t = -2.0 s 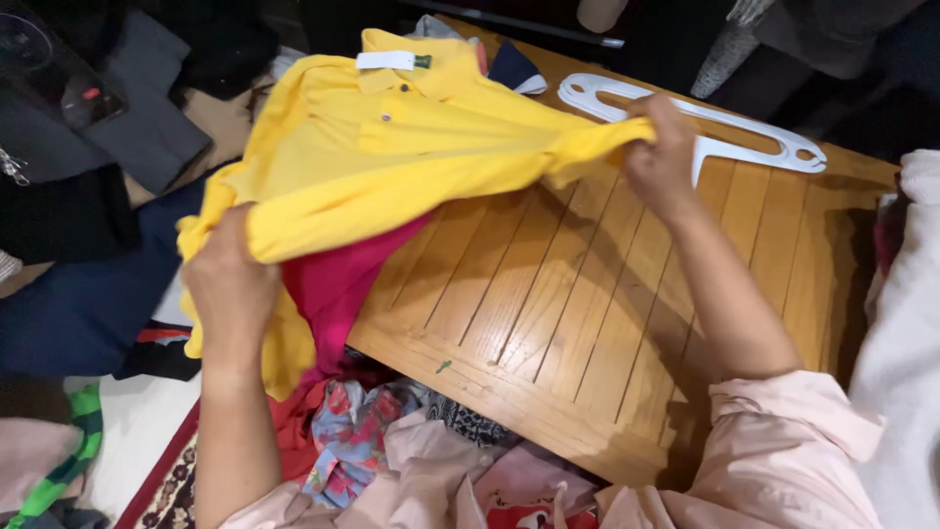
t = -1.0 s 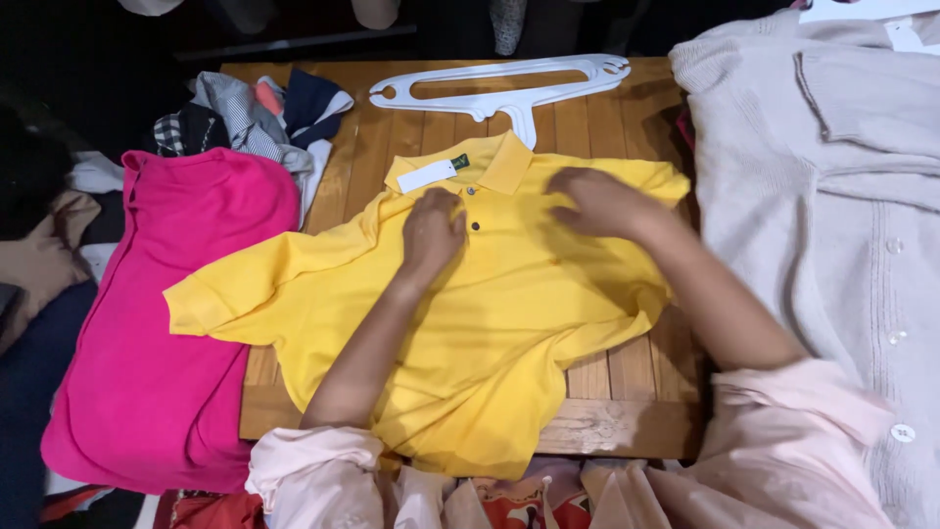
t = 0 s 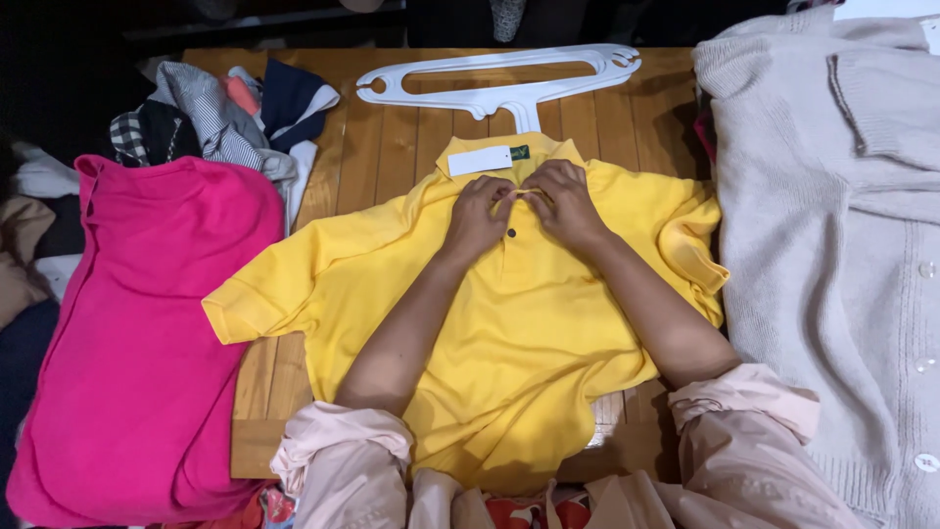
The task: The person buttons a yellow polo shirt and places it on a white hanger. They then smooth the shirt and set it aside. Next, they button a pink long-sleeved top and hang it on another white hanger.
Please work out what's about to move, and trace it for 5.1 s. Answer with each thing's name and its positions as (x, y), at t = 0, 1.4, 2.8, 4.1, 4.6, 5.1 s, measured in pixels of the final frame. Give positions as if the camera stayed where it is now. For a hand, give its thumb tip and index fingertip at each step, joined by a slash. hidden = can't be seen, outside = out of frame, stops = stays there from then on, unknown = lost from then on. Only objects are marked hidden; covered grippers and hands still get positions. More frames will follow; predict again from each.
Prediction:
left hand: (516, 197)/(512, 192) (521, 213)/(515, 204) (503, 207)/(504, 209) (425, 198)/(432, 183) (423, 190)/(425, 186) (447, 173)/(452, 172)
right hand: (526, 197)/(524, 190) (549, 174)/(540, 167) (508, 222)/(514, 211) (596, 202)/(605, 201) (562, 194)/(562, 184) (528, 160)/(520, 147)

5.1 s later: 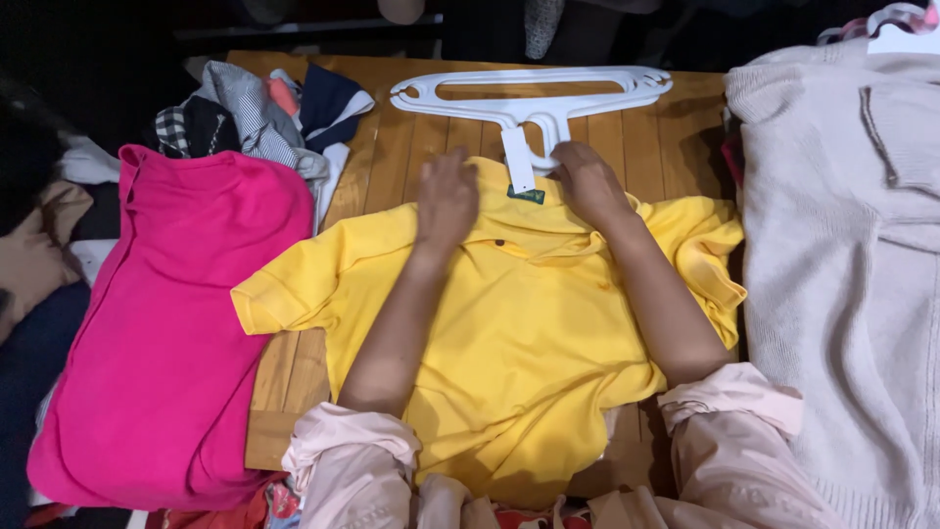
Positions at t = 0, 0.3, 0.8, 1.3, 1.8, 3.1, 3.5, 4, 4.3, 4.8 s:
white plastic hanger: (535, 107) (546, 102) (572, 66) (638, 140) (657, 191) (575, 208) (542, 190) (509, 139) (494, 136) (504, 159)
left hand: (475, 177)/(480, 177) (522, 191)/(496, 155) (529, 183)/(510, 171) (475, 206)/(495, 208) (420, 181)/(435, 141) (487, 212)/(504, 183) (468, 167)/(481, 156) (458, 170)/(451, 146) (436, 160)/(430, 143) (448, 169)/(432, 149)
right hand: (555, 170)/(548, 156) (577, 143)/(577, 129) (653, 93)/(655, 86) (682, 83)/(694, 86) (689, 85)/(690, 93) (589, 137)/(586, 129) (566, 193)/(571, 188) (572, 189)/(594, 190) (611, 157)/(615, 150) (625, 110)/(635, 112)

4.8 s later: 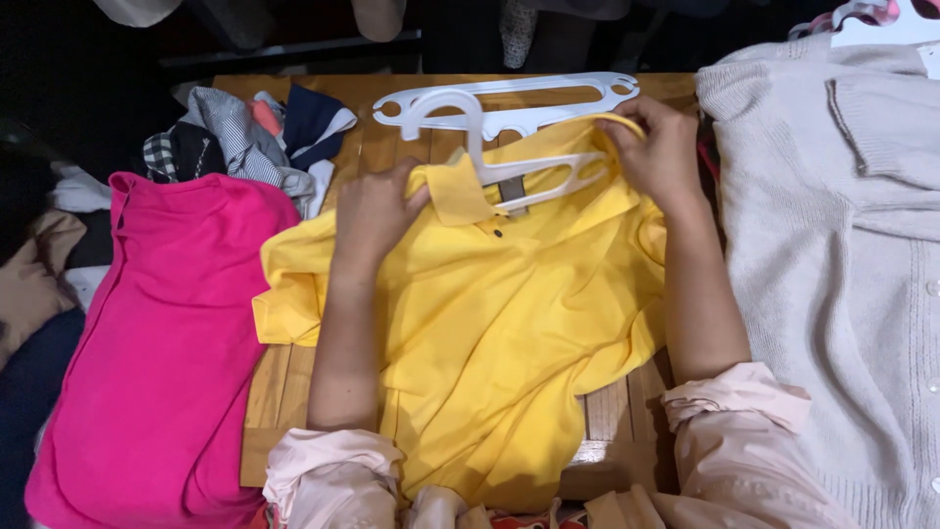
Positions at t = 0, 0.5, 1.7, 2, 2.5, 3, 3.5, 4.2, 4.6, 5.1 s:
white plastic hanger: (485, 173) (499, 178) (504, 156) stops
left hand: (431, 186)/(415, 168) (446, 184)/(442, 168) (519, 255)/(508, 249) (515, 259)/(506, 252) (507, 234)/(500, 223) (500, 220)/(502, 212) (500, 220)/(507, 209) (501, 217)/(501, 209) (497, 213)/(492, 206) (488, 201)/(494, 195)
right hand: (600, 121)/(610, 122) (557, 179)/(562, 164) (531, 189)/(518, 176) (546, 182)/(545, 146) (513, 224)/(522, 214) (521, 212)/(521, 198) (516, 217)/(515, 204) (513, 220)/(509, 201) (509, 215)/(520, 205) (497, 201)/(513, 189)

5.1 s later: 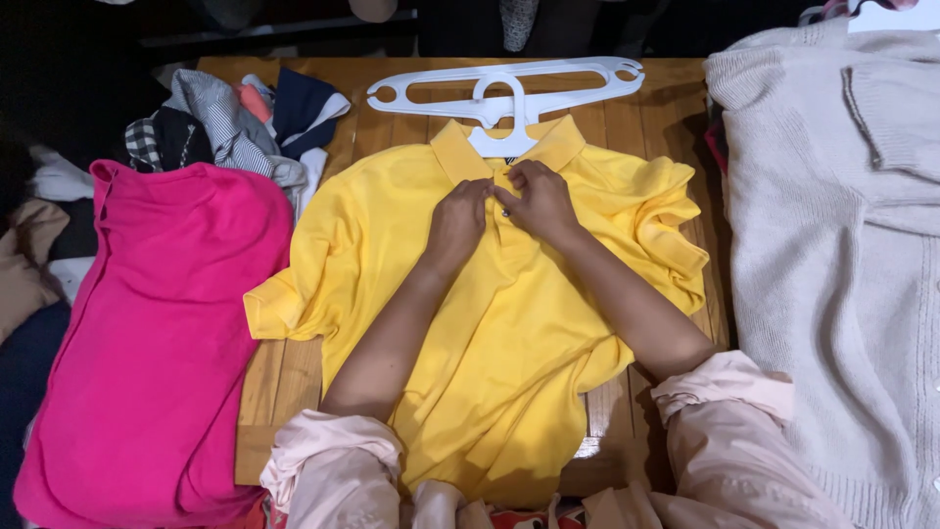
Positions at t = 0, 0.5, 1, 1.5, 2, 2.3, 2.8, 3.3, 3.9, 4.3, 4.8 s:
left hand: (485, 191)/(492, 185) (491, 180)/(498, 176) (498, 168)/(494, 165) (505, 174)/(503, 171) (503, 173)/(504, 170) (501, 175)/(503, 171) (502, 172)/(500, 168) (502, 174)/(505, 170) (513, 181)/(503, 171) (501, 176)/(501, 168) (511, 175)/(498, 158)
right hand: (495, 191)/(511, 179) (499, 197)/(509, 181) (522, 170)/(519, 165) (512, 173)/(513, 166) (515, 177)/(510, 163) (509, 177)/(511, 168) (516, 172)/(515, 162) (514, 176)/(509, 170) (511, 179)/(510, 173) (510, 180)/(511, 172) (514, 171)/(511, 169)

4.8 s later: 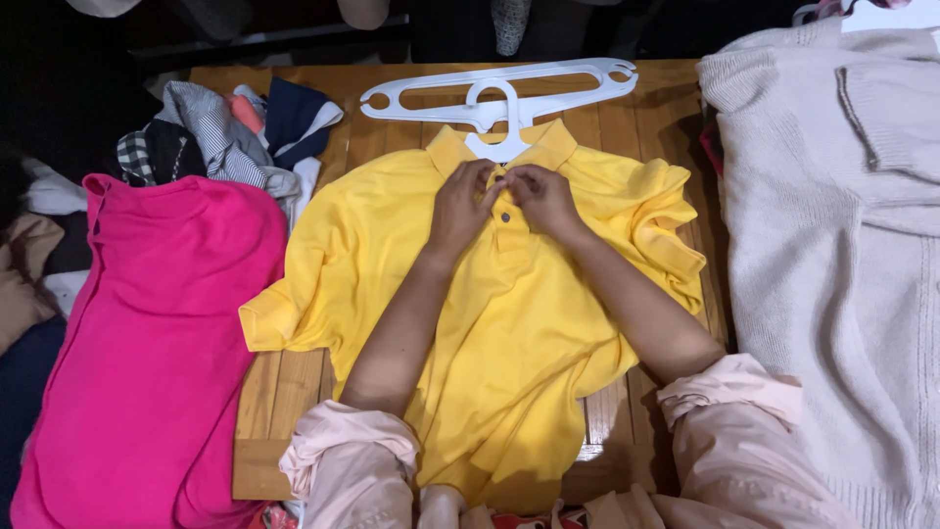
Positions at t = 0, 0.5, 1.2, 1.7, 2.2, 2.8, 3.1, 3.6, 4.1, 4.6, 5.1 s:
white plastic hanger: (496, 150) (503, 148) (482, 134) (477, 127) (473, 143) (473, 143) (480, 159) (481, 128) (513, 138) (516, 128) (459, 138)
left hand: (505, 182)/(492, 165) (410, 172)/(407, 161) (374, 163)/(354, 158) (370, 163)/(353, 148) (323, 228)/(296, 216) (408, 215)/(404, 208) (407, 197)/(397, 203) (407, 166)/(398, 148) (431, 148)/(431, 141) (457, 153)/(417, 92) (446, 165)/(414, 152)
right hand: (509, 178)/(505, 175) (591, 155)/(591, 140) (657, 124)/(654, 120) (627, 125)/(629, 121) (684, 143)/(682, 129) (563, 213)/(563, 212) (578, 206)/(575, 209) (561, 146)/(567, 124) (525, 173)/(530, 120) (542, 135)/(553, 100) (479, 195)/(474, 188)

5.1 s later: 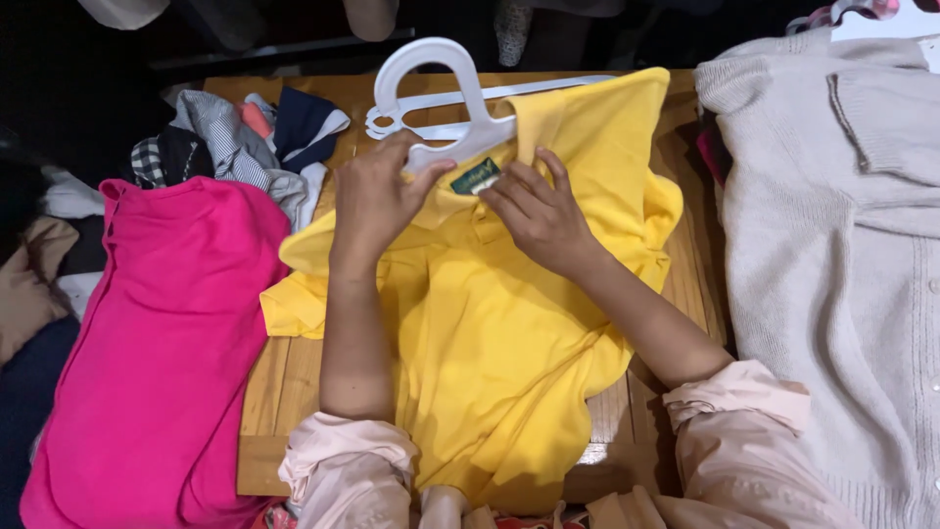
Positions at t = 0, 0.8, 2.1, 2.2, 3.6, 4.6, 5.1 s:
yellow polo shirt: (496, 301) (459, 286) (481, 290) (473, 289) (475, 288) (466, 277) (475, 282)
white plastic hanger: (467, 144) (333, 120) (405, 145) stops
left hand: (454, 169)/(423, 156) (329, 128)/(288, 123) (392, 172)/(387, 145) (380, 204)/(380, 182) (196, 207)/(208, 208) (319, 310)/(290, 268) (319, 368)/(333, 361)
right hand: (486, 199)/(481, 192) (567, 157)/(574, 147) (516, 207)/(522, 171) (527, 199)/(532, 175) (659, 90)/(662, 96) (634, 220)/(651, 211) (679, 206)/(690, 200)

